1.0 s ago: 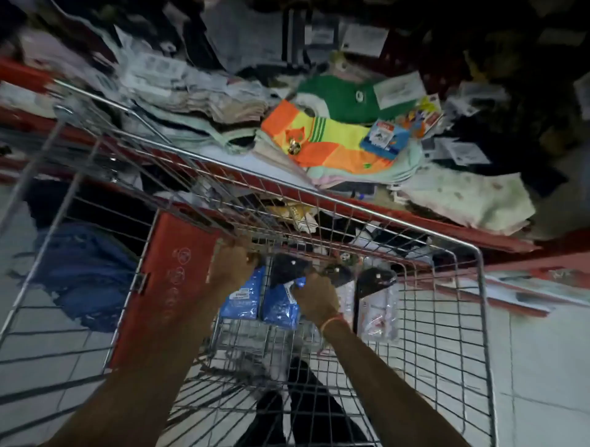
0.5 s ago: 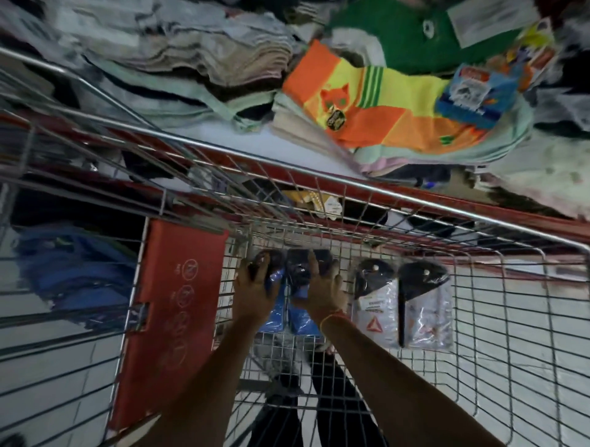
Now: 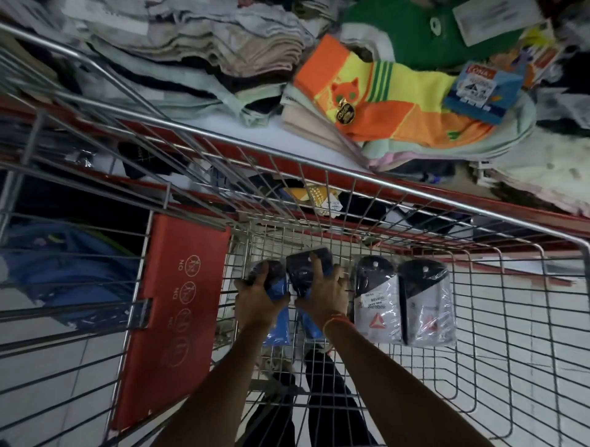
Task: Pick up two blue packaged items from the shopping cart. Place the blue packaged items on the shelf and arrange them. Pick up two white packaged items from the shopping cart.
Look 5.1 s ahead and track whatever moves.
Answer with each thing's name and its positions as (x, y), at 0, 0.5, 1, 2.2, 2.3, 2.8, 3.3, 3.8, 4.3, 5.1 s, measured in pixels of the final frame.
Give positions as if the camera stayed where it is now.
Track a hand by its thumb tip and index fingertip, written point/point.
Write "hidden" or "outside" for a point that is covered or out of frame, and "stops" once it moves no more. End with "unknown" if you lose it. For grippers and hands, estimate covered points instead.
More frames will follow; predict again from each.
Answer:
blue and black sock pack: (272, 302) (274, 298) (312, 279) hidden hidden hidden hidden hidden hidden hidden
blue and black sock pack: (312, 290) (342, 294) outside hidden hidden hidden hidden hidden hidden hidden
white and black Reebok sock pack: (377, 300) (377, 300) (377, 300) (377, 300) (377, 300) (377, 300) (377, 300) (377, 300) (378, 301) (350, 312)
left hand: (293, 296)/(265, 263) (300, 290)/(263, 240) unknown
right hand: (299, 300)/(314, 254) (311, 307)/(351, 243) unknown

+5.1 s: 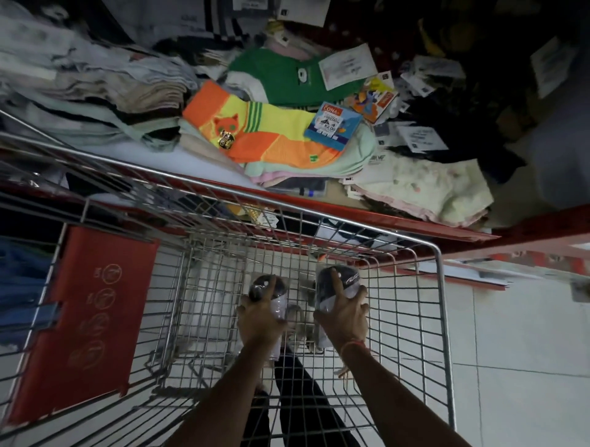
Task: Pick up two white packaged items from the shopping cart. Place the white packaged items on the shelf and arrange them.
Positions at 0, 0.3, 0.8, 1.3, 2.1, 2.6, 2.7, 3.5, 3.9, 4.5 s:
white and black Reebok sock pack: (269, 313) (263, 309) (270, 240) hidden hidden hidden hidden hidden hidden hidden
white and black Reebok sock pack: (336, 304) (343, 308) (432, 275) hidden hidden hidden hidden hidden hidden hidden
left hand: (305, 305)/(269, 274) (290, 317)/(258, 260) (320, 259)/(258, 128) unknown
right hand: (315, 310)/(336, 269) (318, 319)/(355, 267) (359, 278)/(501, 189) unknown

